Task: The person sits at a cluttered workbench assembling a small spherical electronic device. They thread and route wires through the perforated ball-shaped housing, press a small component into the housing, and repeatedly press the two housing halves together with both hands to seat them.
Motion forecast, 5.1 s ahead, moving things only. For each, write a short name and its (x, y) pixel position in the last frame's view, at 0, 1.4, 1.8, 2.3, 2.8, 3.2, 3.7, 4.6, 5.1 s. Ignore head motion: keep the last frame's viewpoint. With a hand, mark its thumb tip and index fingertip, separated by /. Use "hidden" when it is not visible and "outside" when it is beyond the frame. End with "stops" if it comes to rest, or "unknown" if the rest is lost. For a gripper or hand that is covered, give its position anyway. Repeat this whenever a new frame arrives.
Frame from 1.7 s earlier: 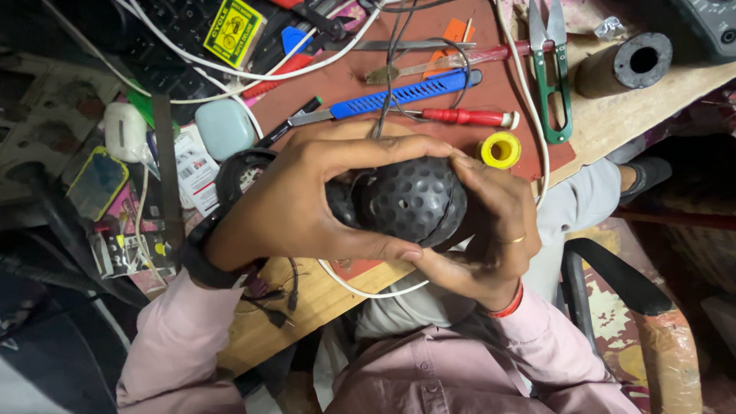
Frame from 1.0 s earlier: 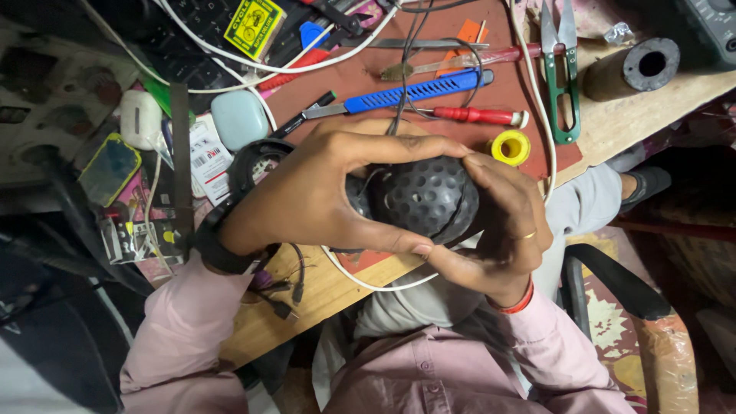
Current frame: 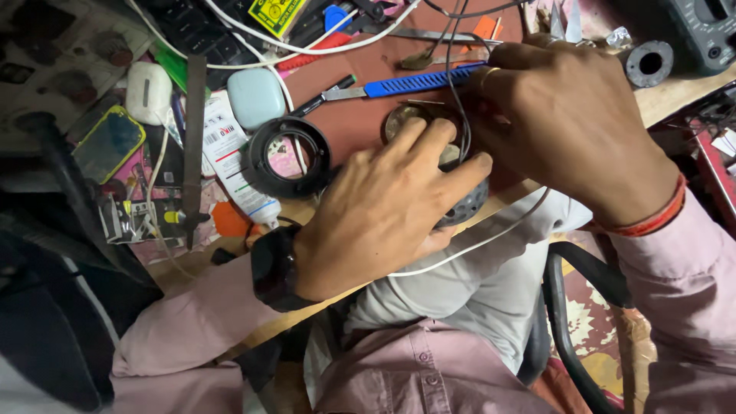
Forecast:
left hand: (450, 233)/(483, 157) (454, 227)/(480, 149) (457, 225)/(452, 172) (461, 223)/(451, 166) (456, 229)/(480, 145) (456, 227)/(463, 152) (453, 223)/(483, 140) (456, 217)/(488, 140) (473, 164)/(516, 75)
right hand: (483, 122)/(487, 97) (549, 244)/(498, 209) (536, 243)/(474, 191) (553, 250)/(467, 199) (548, 230)/(480, 188) (533, 230)/(503, 188) (544, 246)/(499, 199) (561, 255)/(503, 193) (542, 215)/(507, 143)

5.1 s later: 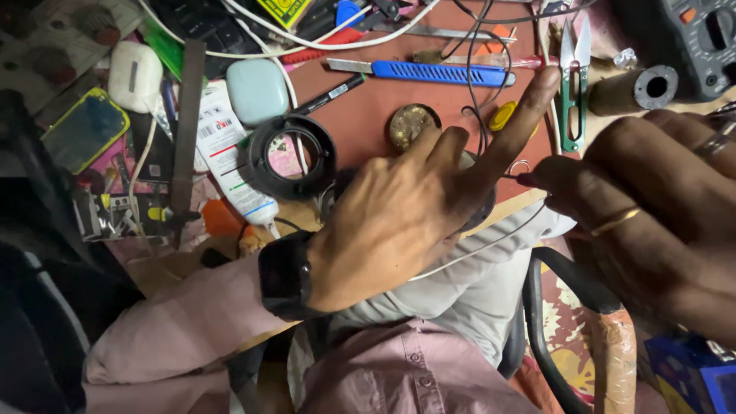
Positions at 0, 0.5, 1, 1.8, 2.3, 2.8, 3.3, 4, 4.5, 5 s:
black dimpled ball speaker housing: (462, 193) (464, 195) (460, 200) (462, 198) (463, 198) (463, 195) (462, 195) (465, 192) (458, 179) (449, 185)
red screwdriver with white cap: (529, 179) hidden hidden hidden (516, 175) (517, 174) (525, 168) (610, 195) (516, 169) (496, 183)
left hand: (480, 175)/(542, 92) (476, 212)/(513, 85) (493, 190)/(489, 63) (486, 177)/(504, 65) (503, 191)/(508, 64) (509, 212)/(498, 67) (504, 224)/(504, 54) (503, 230)/(521, 91) (463, 230)/(499, 133) (453, 230)/(488, 137)
right hand: (551, 231)/(527, 160) (572, 233)/(514, 161) (552, 228)/(478, 159) (555, 238)/(507, 156) (538, 210)/(524, 146) (508, 196)/(537, 165) (552, 181)/(570, 173) (606, 174)/(618, 156) (460, 228)/(511, 139) (444, 224)/(490, 143)

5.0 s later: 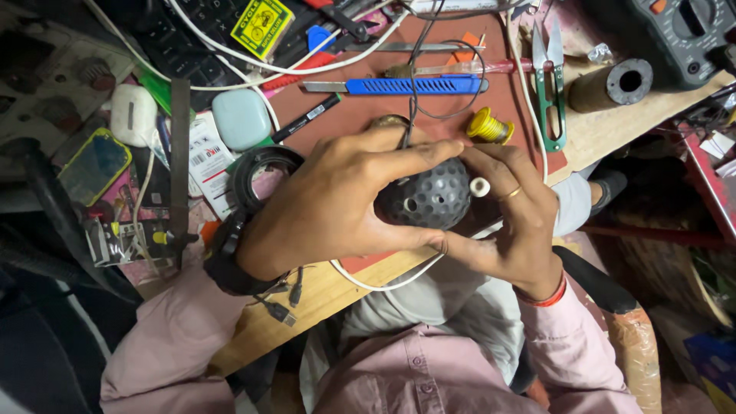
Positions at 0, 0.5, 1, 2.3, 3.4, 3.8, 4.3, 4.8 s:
black dimpled ball speaker housing: (428, 193) (434, 193) (434, 191) (450, 177) (436, 198) (448, 202) (456, 200) (454, 199)
red screwdriver with white cap: (477, 187) (493, 226) (494, 233) (524, 202) (522, 224) (519, 226) (522, 231) (507, 233)
left hand: (434, 237)/(459, 143) (431, 242)/(455, 141) (428, 241)/(457, 145) (425, 251)/(449, 123) (442, 259)/(430, 146) (451, 253)/(482, 160) (464, 249)/(479, 155) (460, 243)/(480, 152)
right hand: (430, 231)/(466, 148) (421, 233)/(466, 147) (421, 226)/(470, 149) (482, 220)/(480, 136) (446, 250)/(474, 158) (454, 251)/(481, 165) (458, 242)/(491, 166) (454, 235)/(483, 172)

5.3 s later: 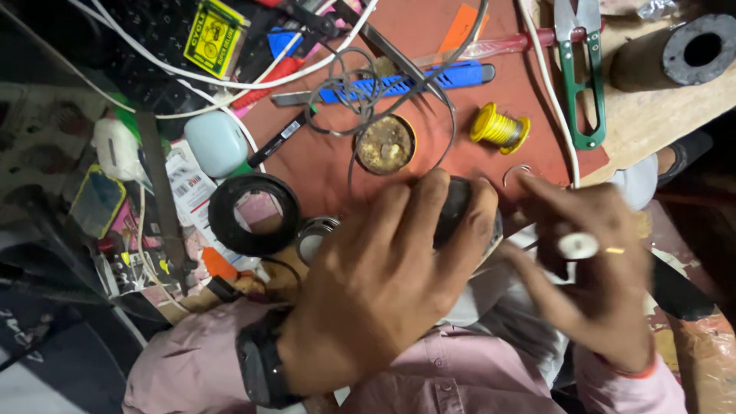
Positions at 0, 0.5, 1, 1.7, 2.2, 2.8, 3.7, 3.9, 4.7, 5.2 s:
black dimpled ball speaker housing: (462, 221) (449, 217) (447, 225) (444, 214) (444, 207) (445, 204) (446, 201) (445, 196) (447, 203) (452, 209)
red screwdriver with white cap: (573, 245) (631, 283) (587, 301) (555, 274) (557, 266) (562, 262) (629, 316) (581, 319) (511, 295) (494, 275)
left hand: (463, 232)/(474, 181) (444, 242)/(460, 184) (433, 250)/(461, 185) (446, 243)/(459, 169) (436, 221)/(441, 187) (445, 229)/(452, 167) (442, 215)/(460, 155) (440, 212)/(449, 156) (443, 193)/(445, 159) (433, 200)/(451, 161)
right hand: (517, 257)/(541, 194) (647, 303)/(662, 293) (584, 322)/(599, 298) (547, 295)/(560, 235) (550, 318)/(598, 262) (582, 318)/(610, 249) (622, 340)/(647, 296) (647, 344)/(606, 295) (516, 336)/(509, 289) (495, 312)/(550, 299)

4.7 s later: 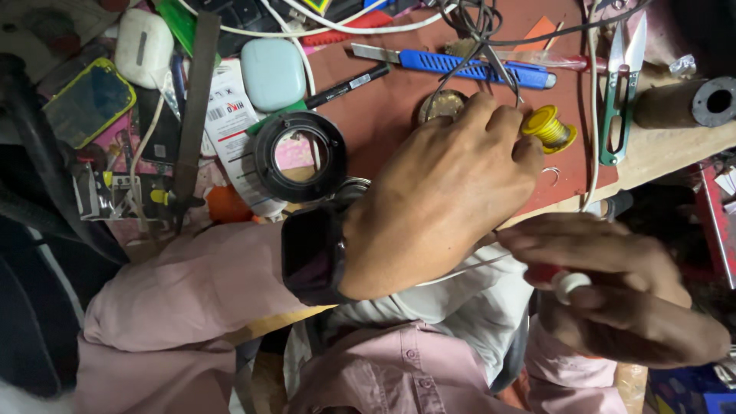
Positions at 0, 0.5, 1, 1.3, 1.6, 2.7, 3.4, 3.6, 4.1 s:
red screwdriver with white cap: (543, 275) (538, 253) (550, 255) (543, 242) (543, 239) (541, 237) (540, 239) (545, 244) (538, 232)
left hand: (488, 179)/(498, 150) (479, 184)/(508, 151) (487, 182)/(505, 162) (486, 179)/(501, 166) (478, 183)/(500, 164) (493, 192)/(504, 170) (501, 174)/(512, 163) (498, 182)/(505, 165) (485, 195)/(506, 158)
right hand: (535, 314)/(549, 266) (532, 286)/(591, 275) (543, 264)/(597, 264) (523, 248)/(605, 253) (528, 239)/(594, 222) (530, 242)/(587, 231) (525, 239)/(593, 233) (537, 246)/(586, 233) (527, 231)/(584, 208)

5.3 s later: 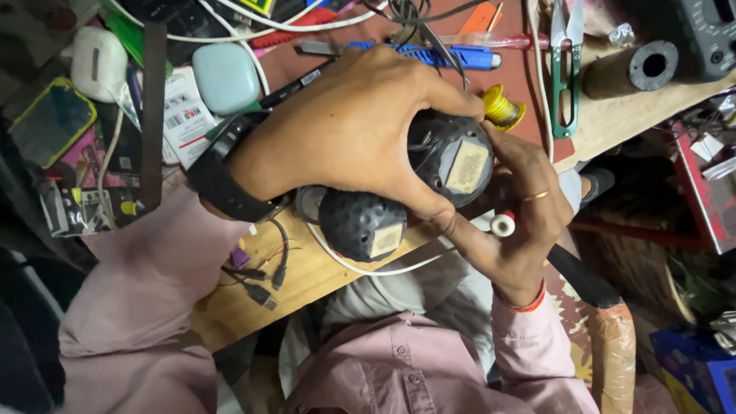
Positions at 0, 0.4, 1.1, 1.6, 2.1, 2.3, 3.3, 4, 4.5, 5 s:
black dimpled ball speaker housing: (450, 159) (447, 163) (444, 161) (444, 168) (437, 176) (437, 178) (443, 177) (447, 173) stops
red screwdriver with white cap: (506, 219) (505, 213) (507, 222) (506, 226) (499, 224) (497, 231) (502, 232) (516, 228) (501, 220) (503, 217)
left hand: (442, 218)/(470, 112) (437, 217)/(474, 116) (442, 220)/(471, 119) (438, 213)/(470, 113) (437, 236)/(478, 125) (423, 231)/(487, 133) (436, 226)/(488, 123) (443, 225)/(478, 119) (442, 215)/(472, 115) (439, 213)/(475, 113)
right hand: (432, 198)/(493, 131) (429, 210)/(490, 142) (426, 209)/(496, 144) (431, 206)/(497, 146) (418, 219)/(491, 144) (419, 220)/(493, 145) (423, 214)/(491, 145) (434, 215)/(495, 131) (433, 204)/(496, 127) (435, 207)/(495, 128)

